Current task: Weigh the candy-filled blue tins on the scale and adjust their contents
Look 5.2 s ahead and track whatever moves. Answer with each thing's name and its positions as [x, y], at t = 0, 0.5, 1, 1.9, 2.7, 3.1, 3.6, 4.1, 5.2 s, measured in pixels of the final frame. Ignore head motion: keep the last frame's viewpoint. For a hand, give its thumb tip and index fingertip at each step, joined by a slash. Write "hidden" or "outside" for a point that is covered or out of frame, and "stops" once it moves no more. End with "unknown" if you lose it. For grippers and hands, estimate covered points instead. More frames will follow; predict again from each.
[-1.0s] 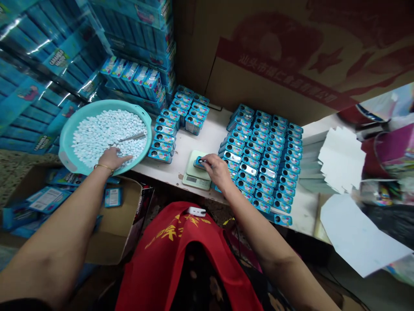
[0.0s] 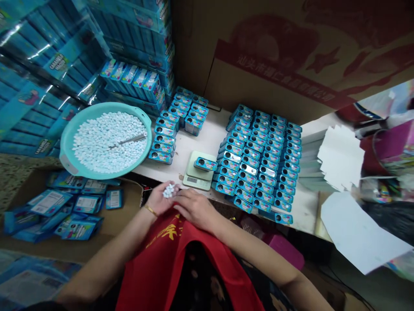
blue candy tin: [205, 164] [205, 164] [205, 164] [205, 164] [205, 164] [205, 164] [202, 162] [188, 128] [190, 129]
blue candy tin: [224, 188] [224, 188] [224, 188] hidden hidden hidden hidden hidden [200, 165]
handful of white candies: [169, 191] [175, 197] [183, 185] [180, 185] [179, 204] [166, 203] [162, 200] [158, 198] [169, 199]
left hand: [170, 182]/[172, 181] [183, 188]/[187, 186] [189, 176]/[192, 175] [183, 180]/[186, 176] [182, 198]/[186, 196] [170, 197]/[173, 193] [165, 195]/[168, 190] [161, 192]/[163, 188] [172, 194]/[175, 190]
right hand: [179, 204]/[174, 200] [182, 201]/[178, 198] [189, 188]/[186, 185] [209, 164]/[204, 162] [205, 167]/[200, 165] [214, 173]/[218, 158] [208, 169]/[208, 158] [197, 138]/[196, 130] [202, 170]/[198, 169]

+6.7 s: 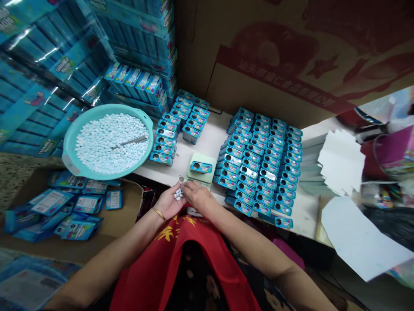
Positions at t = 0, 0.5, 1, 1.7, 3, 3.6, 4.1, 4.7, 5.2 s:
handful of white candies: [179, 194] [179, 178] [167, 193] [167, 201] [173, 207] [171, 209] [170, 208] [171, 202] [180, 182]
left hand: [181, 183]/[186, 182] [182, 172]/[188, 169] [168, 185]/[173, 181] [168, 195]/[172, 191] [179, 199]/[183, 198] [175, 199]/[183, 196] [175, 198]/[182, 197] [173, 194]/[179, 192] [182, 174]/[189, 172]
right hand: [186, 194]/[180, 189] [199, 168]/[194, 165] [208, 165]/[204, 164] [214, 172]/[210, 169] [186, 204]/[183, 203] [200, 167]/[196, 165] unknown

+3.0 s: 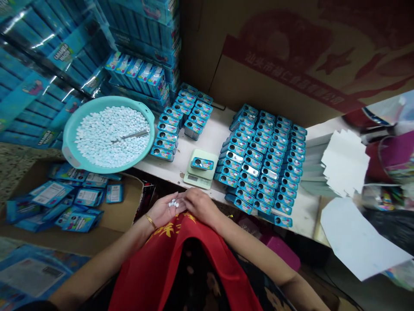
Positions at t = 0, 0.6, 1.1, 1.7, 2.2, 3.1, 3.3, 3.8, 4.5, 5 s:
blue candy tin: [202, 163] [202, 163] [202, 163] [202, 163] [202, 163] [196, 154] [185, 129] [188, 133] stops
blue candy tin: [227, 180] [227, 180] [227, 180] hidden hidden hidden hidden [225, 178] [205, 167] [206, 166]
handful of white candies: [173, 203] [171, 205] [170, 204] [172, 198] [181, 178] [146, 200] [157, 193] [166, 187] [177, 179] [176, 182]
left hand: [179, 194]/[184, 194] [176, 195]/[183, 192] [176, 194]/[183, 193] [173, 190]/[180, 188] [183, 170]/[190, 168] [151, 193]/[153, 186] [162, 187]/[164, 182] unknown
right hand: [187, 200]/[184, 199] [201, 163]/[198, 162] unknown

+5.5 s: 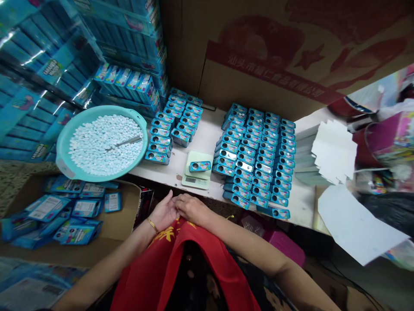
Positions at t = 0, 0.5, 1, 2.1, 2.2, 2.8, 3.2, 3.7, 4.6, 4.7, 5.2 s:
blue candy tin: [200, 166] [199, 167] [186, 164] [193, 171] [198, 170] [198, 164] [202, 164] stops
handful of white candies: [172, 187] [171, 191] hidden [182, 174] [182, 175] [171, 179] [166, 197] [164, 196] [179, 192] [181, 189] [176, 185]
left hand: [175, 192]/[184, 195] [171, 183]/[176, 182] [177, 164]/[184, 164] [184, 165]/[187, 164] [184, 165]/[187, 164] [173, 171]/[176, 170] [167, 191]/[171, 186] [166, 190]/[170, 185] [183, 186]/[189, 178] [184, 183]/[189, 175] [180, 181]/[185, 172]
right hand: [177, 211]/[175, 210] [207, 171]/[205, 161] [182, 182]/[174, 177] [203, 177]/[197, 168] [201, 179]/[193, 171] [206, 170]/[206, 161] [220, 173]/[218, 165] [223, 172]/[221, 165] [187, 190]/[183, 189] [188, 187]/[185, 186] [203, 167]/[198, 161]

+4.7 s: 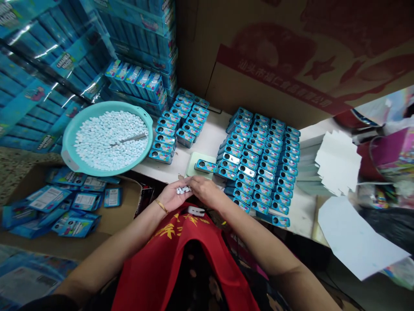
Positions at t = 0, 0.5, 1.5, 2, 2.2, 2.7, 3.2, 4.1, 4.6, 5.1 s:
blue candy tin: [206, 166] [206, 166] [206, 166] [189, 151] [179, 141] hidden hidden hidden hidden hidden
blue candy tin: hidden hidden hidden hidden hidden [225, 172] [226, 175] [205, 170] stops
handful of white candies: [183, 189] [179, 185] [176, 205] [163, 198] [159, 198] [170, 190] [171, 195] [174, 207] [177, 207] [176, 202]
left hand: [187, 184]/[193, 176] [182, 181]/[188, 172] [182, 196]/[188, 190] [166, 192]/[169, 186] [162, 191]/[166, 184] [176, 182]/[179, 179] unknown
right hand: [191, 188]/[187, 187] [206, 168]/[202, 162] [185, 203]/[183, 200] [192, 157]/[193, 150] [183, 146]/[183, 140] [223, 182]/[222, 179] [225, 178]/[223, 180] unknown

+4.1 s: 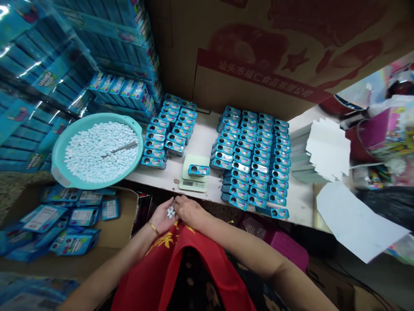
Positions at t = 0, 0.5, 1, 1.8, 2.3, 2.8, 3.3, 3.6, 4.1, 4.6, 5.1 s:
left hand: [175, 198]/[178, 199] [178, 201]/[182, 202] [177, 197]/[184, 195] [177, 196]/[187, 195] [179, 194]/[182, 195] [177, 192]/[184, 191] [175, 195]/[183, 194] [174, 197]/[181, 195] [175, 198]/[182, 196] [178, 199]/[181, 202] [178, 202]/[184, 197]

